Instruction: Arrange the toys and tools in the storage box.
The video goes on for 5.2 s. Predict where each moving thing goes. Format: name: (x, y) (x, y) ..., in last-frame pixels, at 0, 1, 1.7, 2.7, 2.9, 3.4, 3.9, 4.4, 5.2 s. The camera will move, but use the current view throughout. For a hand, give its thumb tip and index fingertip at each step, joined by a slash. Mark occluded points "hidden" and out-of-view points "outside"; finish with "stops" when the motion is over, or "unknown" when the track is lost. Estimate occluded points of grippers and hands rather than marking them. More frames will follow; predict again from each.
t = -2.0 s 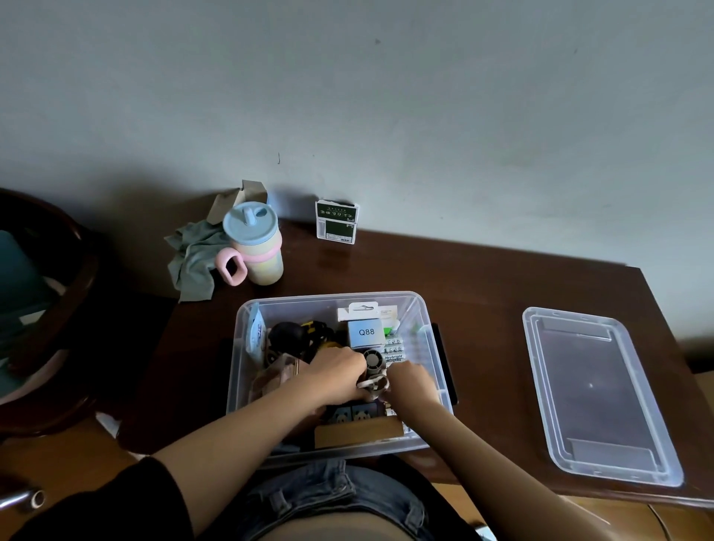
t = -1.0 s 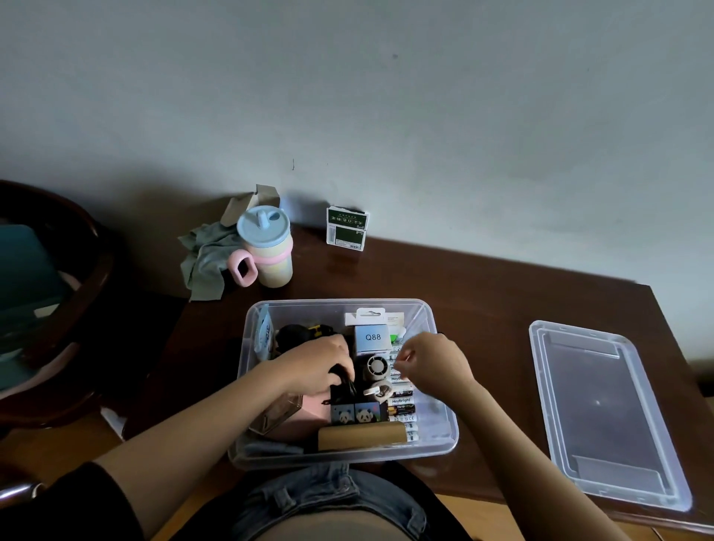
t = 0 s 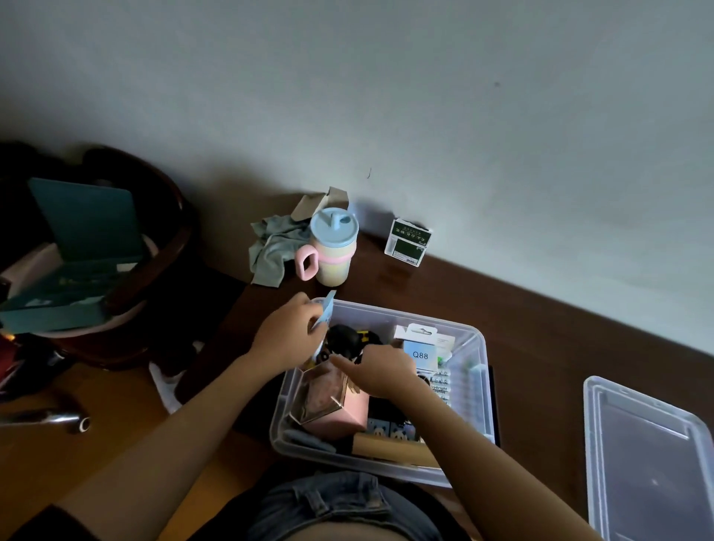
blue wet wipes packet: (325, 312) (434, 362) (432, 366) (452, 362) stops
blue wet wipes packet: (308, 441) (308, 441) (308, 441) (313, 419) (348, 387) (382, 361) (397, 351) (391, 327) (400, 335)
pink rose box with clear lid: (331, 403) (337, 402) (345, 373) (346, 322) (337, 314) (338, 336) (355, 319) (347, 356) (327, 316)
left hand: (322, 320)/(310, 326) (365, 365)/(357, 359) (342, 383)/(371, 340) (345, 327)/(345, 287) (329, 306)/(330, 273) (333, 319)/(328, 277) (349, 304)/(346, 280) (352, 374)/(374, 317) (321, 298)/(325, 277)
right hand: (328, 355)/(365, 374) (439, 344)/(438, 345) (409, 360)/(404, 360) (316, 416)/(319, 398) (347, 383)/(350, 373) (372, 350)/(381, 342) (392, 340)/(401, 338) (410, 321)/(408, 304) (339, 392)/(311, 372)

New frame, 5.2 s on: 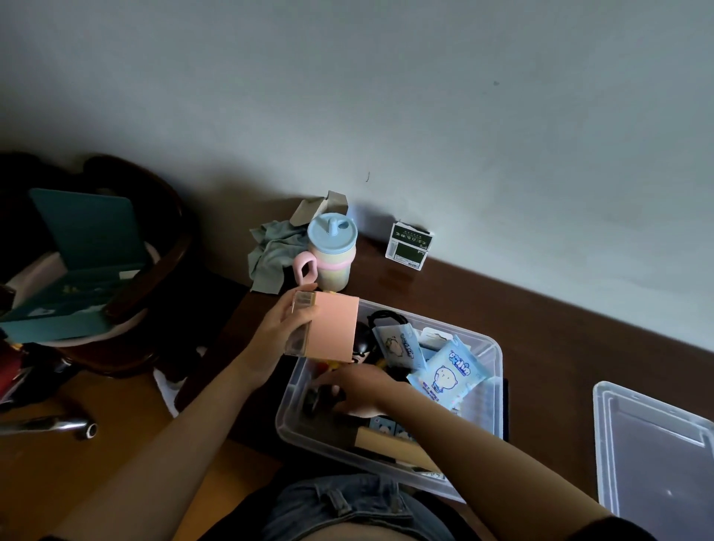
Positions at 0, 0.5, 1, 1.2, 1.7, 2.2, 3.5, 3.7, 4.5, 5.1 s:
pink rose box with clear lid: (324, 326) (332, 349) (343, 409) (338, 418) (332, 420) stops
yellow and black tape roll: hidden hidden (383, 379) (386, 380) (383, 382) (385, 387) (384, 393) (383, 395) (377, 373) (377, 373)
left hand: (317, 307)/(321, 285) (336, 345)/(342, 298) (353, 424)/(379, 382) (345, 427)/(378, 394) (354, 416)/(344, 396) (351, 375)/(348, 380) (360, 400)/(338, 396) (360, 400)/(348, 393) (378, 358)/(385, 363) (397, 337)/(403, 335)
right hand: (338, 403)/(309, 382) (346, 413)/(340, 386) (388, 379)/(385, 378) (390, 376)/(386, 370) (392, 374)/(388, 358) (392, 377)/(387, 363) (392, 387)/(388, 370) (395, 389)/(388, 371) (471, 372)/(475, 367) (439, 376)/(470, 350)

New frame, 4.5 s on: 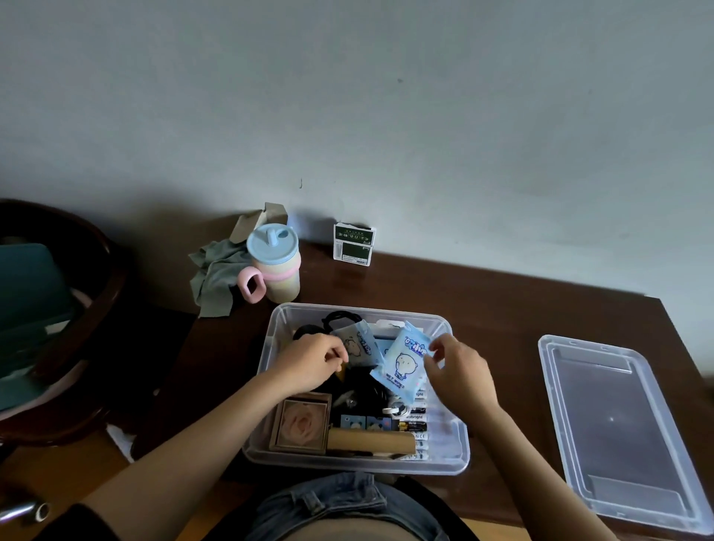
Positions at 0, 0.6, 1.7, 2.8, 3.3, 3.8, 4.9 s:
blue wet wipes packet: (404, 363) (404, 362) (414, 387) stops
blue wet wipes packet: (357, 345) (364, 344) (351, 360) stops
panda puzzle cube: (365, 423) (365, 423) (369, 419) (328, 378) (329, 358) (317, 373) (304, 407)
left hand: (339, 358)/(347, 361) (354, 333)/(360, 330) (350, 413)/(349, 404) (310, 345)/(321, 338) (317, 376)/(321, 333) (314, 366)/(318, 341) (310, 392)/(328, 364)
right hand: (427, 352)/(430, 346) (400, 362)/(424, 331) (376, 393)/(370, 384) (349, 347)/(339, 349) (360, 336)/(348, 335) (341, 357)/(328, 361) (335, 414)/(334, 394)

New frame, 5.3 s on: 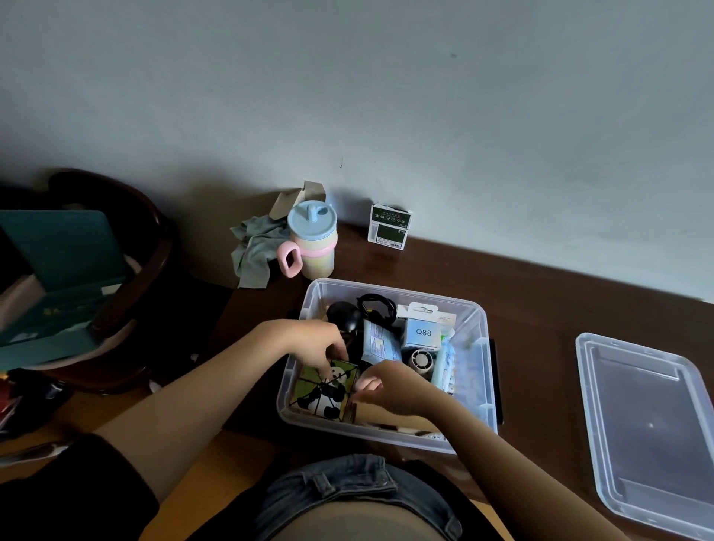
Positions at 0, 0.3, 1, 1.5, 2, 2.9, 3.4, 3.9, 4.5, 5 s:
blue wet wipes packet: (444, 366) (444, 366) (444, 366) (444, 366) (444, 366) (444, 366) (444, 366) (447, 382) (399, 337) (379, 339)
blue wet wipes packet: (379, 344) (379, 344) (390, 320) (399, 319) (397, 325) (449, 294) (396, 334) (371, 321) (383, 310) (377, 333)
cartoon boy figurine in red shirt: (343, 320) (343, 320) (354, 316) (353, 320) (354, 322) (400, 383) stops
left hand: (336, 374)/(350, 354) (334, 372)/(346, 353) (352, 313)/(351, 306) (350, 335)/(350, 299) (359, 338)/(360, 300) (392, 374)/(394, 362) (399, 325)/(405, 320) (362, 319)/(375, 310) (389, 298)/(403, 315) (388, 330)/(387, 311)
right hand: (350, 395)/(356, 393) (388, 375)/(375, 365) (413, 342)/(398, 318) (402, 342)/(392, 328) (404, 334)/(419, 323) (461, 301)/(459, 307) (423, 339)/(433, 337) (446, 352)/(445, 353) (391, 308)/(390, 326) (383, 321)/(387, 310)

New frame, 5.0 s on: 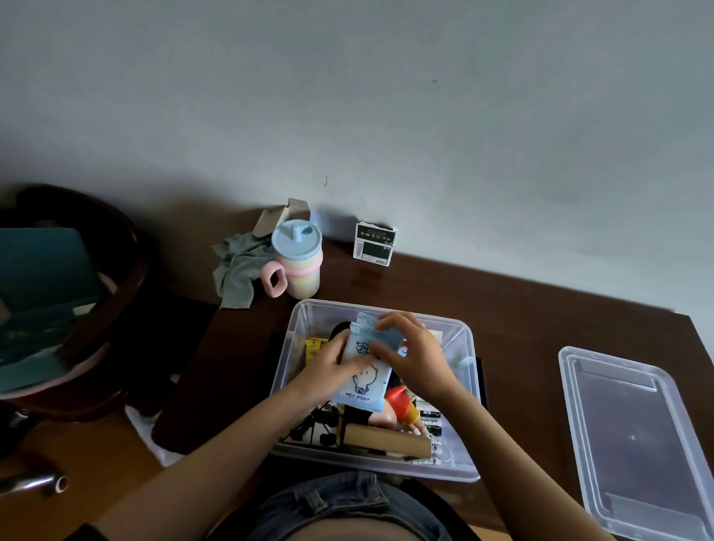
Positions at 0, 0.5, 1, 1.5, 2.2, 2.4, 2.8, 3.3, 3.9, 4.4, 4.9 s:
blue wet wipes packet: (366, 368) (368, 368) (281, 328) (272, 322) (276, 307) (290, 307) (294, 307) (283, 317) (264, 338) (296, 313) (335, 322)
yellow and black tape roll: (365, 366) (365, 366) (365, 366) (365, 366) (336, 364) (347, 365) (406, 338) (391, 375) (388, 381) stops
yellow glue tube with red cap: (315, 350) (315, 350) (315, 350) (322, 349) (332, 347) (351, 348) (380, 355) (400, 367) hidden hidden hidden
small silver metal tool: hidden hidden hidden hidden (320, 358) (320, 358) (320, 358) (320, 358) (331, 347) (342, 338) (409, 344)
left hand: (375, 353)/(373, 333) (374, 366)/(367, 345) (282, 328)/(271, 316) (276, 322)/(272, 313) (281, 312)/(276, 302) (294, 310)/(289, 295) (298, 310)/(291, 294) (283, 316)/(280, 308) (263, 335)/(262, 329) (295, 314)/(287, 304) (318, 336)/(321, 304)
right hand: (370, 344)/(373, 332) (376, 327)/(379, 334) (334, 337)/(317, 342) (321, 353)/(317, 341) (333, 354)/(332, 345) (345, 354)/(348, 346) (379, 346)/(380, 347) (379, 371)/(380, 366) (325, 355)/(327, 354) (340, 338)/(346, 332) (404, 348)/(412, 362)

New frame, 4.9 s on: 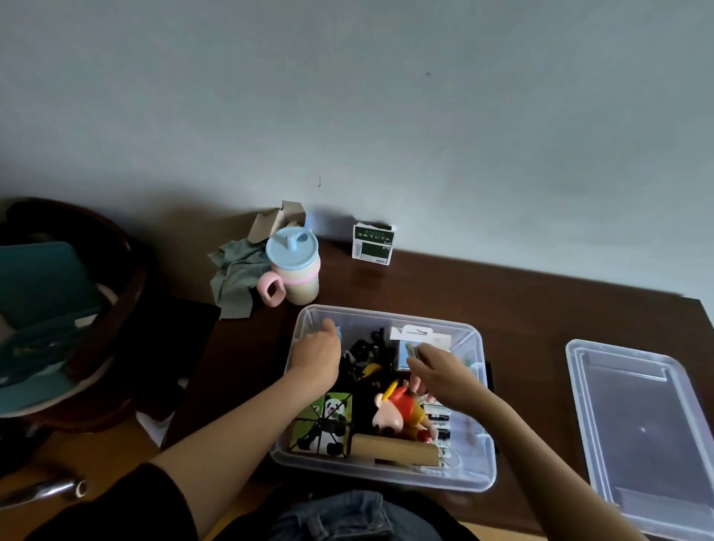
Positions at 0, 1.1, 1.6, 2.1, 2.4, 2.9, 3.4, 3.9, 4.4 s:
blue wet wipes packet: (337, 334) (338, 339) (342, 341) (338, 341) (337, 344) (347, 346) (338, 349) (333, 351) (322, 355)
left hand: (321, 346)/(321, 313) (319, 346)/(312, 321) (328, 359)/(317, 332) (337, 356)/(329, 356) (331, 358)/(330, 362) (324, 343)/(324, 340) (332, 369)/(328, 378) (331, 388)/(335, 390) (323, 391)/(332, 397)
right hand: (409, 357)/(417, 371) (349, 386)/(333, 377) (357, 381)/(349, 381) (358, 384)/(347, 385) (358, 384)/(350, 384) (356, 382)/(345, 384) (356, 381)/(356, 384) (354, 384)/(344, 372) (334, 368)/(330, 360)

